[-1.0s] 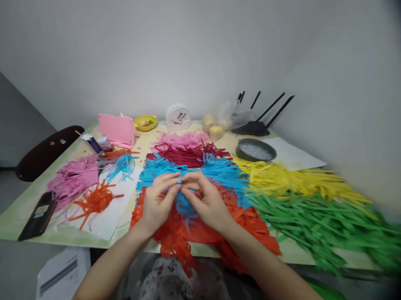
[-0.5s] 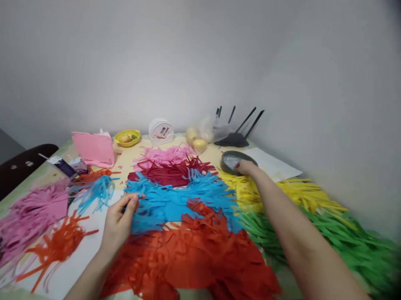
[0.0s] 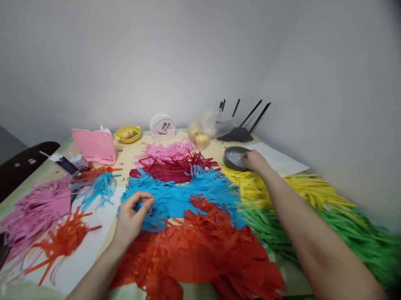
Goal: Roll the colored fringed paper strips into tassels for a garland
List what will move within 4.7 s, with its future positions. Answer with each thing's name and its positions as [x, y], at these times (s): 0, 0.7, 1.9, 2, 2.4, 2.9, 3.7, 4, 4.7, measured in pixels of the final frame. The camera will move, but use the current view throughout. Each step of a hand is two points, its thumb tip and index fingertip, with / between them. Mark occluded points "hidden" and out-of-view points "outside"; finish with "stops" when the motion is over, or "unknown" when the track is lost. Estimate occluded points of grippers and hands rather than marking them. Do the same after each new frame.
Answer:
blue paper tassel: [152, 218] [149, 234] [149, 269] [150, 269] [148, 276] [143, 287] [17, 265] [40, 266] [52, 260]
left hand: [154, 198]/[153, 201] [151, 215]/[151, 215] [156, 262]/[160, 263] [157, 263]/[161, 265] [159, 262]/[159, 257] [154, 259]/[154, 249] [11, 264]/[18, 255] [90, 238]/[95, 234] [181, 183]/[182, 181]

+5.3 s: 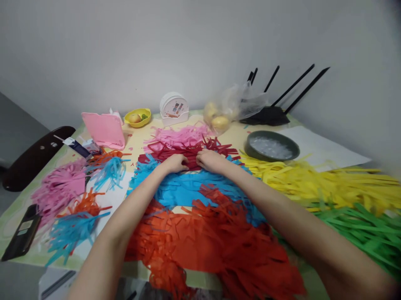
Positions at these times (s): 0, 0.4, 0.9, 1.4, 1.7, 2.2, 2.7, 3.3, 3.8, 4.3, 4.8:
dark red fringed paper strip: [192, 158] [192, 157] [183, 150] [150, 143] [101, 129] [155, 205] [160, 236] [157, 250] [155, 249] [164, 249] [161, 250]
left hand: [187, 169]/[189, 165] [187, 165]/[188, 163] [173, 147]/[175, 145] [119, 122]/[119, 124] [94, 125]/[96, 124] [137, 206]/[146, 198] [132, 221]/[152, 206] [122, 246]/[134, 263] [149, 235]/[155, 226] [151, 243]/[154, 240] [153, 242]/[142, 244]
right hand: [198, 162]/[199, 165] [199, 160]/[199, 161] [180, 170]/[179, 162] unknown

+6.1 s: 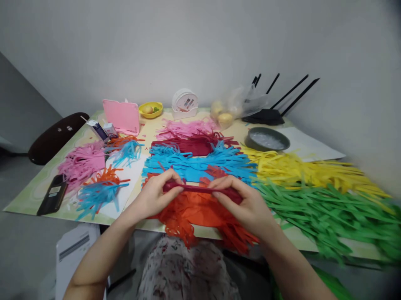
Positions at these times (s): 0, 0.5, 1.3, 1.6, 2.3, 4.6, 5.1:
dark red fringed paper strip: [195, 188] [197, 187] [193, 191] [192, 187] [188, 189] [185, 159] [186, 181]
left hand: [182, 188]/[181, 188] [180, 186]/[184, 189] [187, 195]/[187, 199] [182, 185]/[182, 187] [174, 193]/[184, 196] [189, 146]/[193, 147] [194, 176]/[195, 178]
right hand: [213, 192]/[215, 194] [216, 190]/[211, 192] [200, 197]/[196, 195] [205, 190]/[198, 186] [207, 192]/[196, 197] [253, 125]/[257, 129] [202, 176]/[201, 175]

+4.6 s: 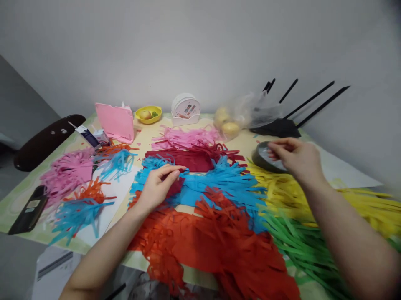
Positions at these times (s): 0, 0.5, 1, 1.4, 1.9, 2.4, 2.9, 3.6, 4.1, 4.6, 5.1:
dark red fringed paper strip: [175, 186] [168, 227] [160, 251] [166, 258] [164, 254] [166, 260] [158, 245] [71, 159] [103, 160] [111, 163] [111, 163]
left hand: [180, 171]/[186, 171] [180, 220]/[181, 222] [169, 236]/[173, 239] [173, 242]/[170, 241] [168, 235]/[172, 230] [171, 241]/[170, 242] [169, 239]/[171, 235] [71, 152]/[78, 151] [126, 154]/[124, 151] [189, 168]/[189, 166] [193, 169]/[192, 165]
right hand: [264, 145]/[268, 149] [189, 228]/[189, 219] [171, 240]/[173, 237] [172, 240]/[175, 238] [176, 233]/[175, 232] [171, 241]/[173, 238] [179, 235]/[183, 247] [174, 231]/[171, 220] [208, 169]/[207, 171] [207, 168]/[205, 169] [205, 163]/[208, 165]

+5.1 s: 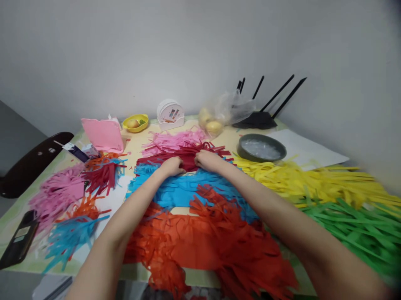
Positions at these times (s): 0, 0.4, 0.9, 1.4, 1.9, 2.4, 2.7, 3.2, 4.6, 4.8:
dark red fringed paper strip: [189, 158] [189, 158] [182, 152] [116, 138] [136, 192] [165, 201] [170, 206] [169, 216] [175, 226] [176, 227]
left hand: [184, 172]/[184, 167] [185, 167]/[184, 165] [170, 149]/[172, 147] [92, 131]/[95, 129] [124, 189]/[126, 188] [128, 214]/[133, 210] [137, 214]/[140, 213] [132, 232]/[133, 234] [141, 242]/[149, 233] [136, 244]/[142, 249]
right hand: [195, 164]/[198, 166] [195, 163]/[198, 163] [179, 171]/[178, 163] [180, 154]/[181, 151] [145, 204]/[148, 173] [178, 212]/[167, 208] [179, 213]/[175, 209] [208, 236]/[173, 253] [182, 246]/[180, 239] [189, 248]/[188, 252]

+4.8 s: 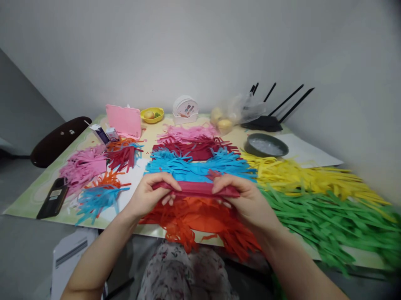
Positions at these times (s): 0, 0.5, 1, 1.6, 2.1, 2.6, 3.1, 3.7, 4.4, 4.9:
dark red fringed paper strip: [196, 189] [195, 191] [194, 185] [195, 183] [193, 187] [192, 185] [193, 191] [181, 187] [187, 175] [191, 154]
left hand: [174, 188]/[178, 191] [170, 191]/[174, 199] [179, 186]/[178, 185] [176, 183]/[182, 186] [180, 189]/[182, 187] [178, 186]/[186, 185] [177, 191]/[185, 198] [181, 198]/[193, 199] [188, 164]/[194, 161] [186, 138]/[189, 142]
right hand: [213, 193]/[213, 195] [226, 192]/[220, 205] [211, 187]/[209, 188] [212, 185]/[207, 188] [208, 188]/[203, 189] [209, 187]/[202, 187] [217, 196]/[206, 202] [196, 197]/[189, 201] [190, 166]/[185, 163] [234, 128]/[232, 135]

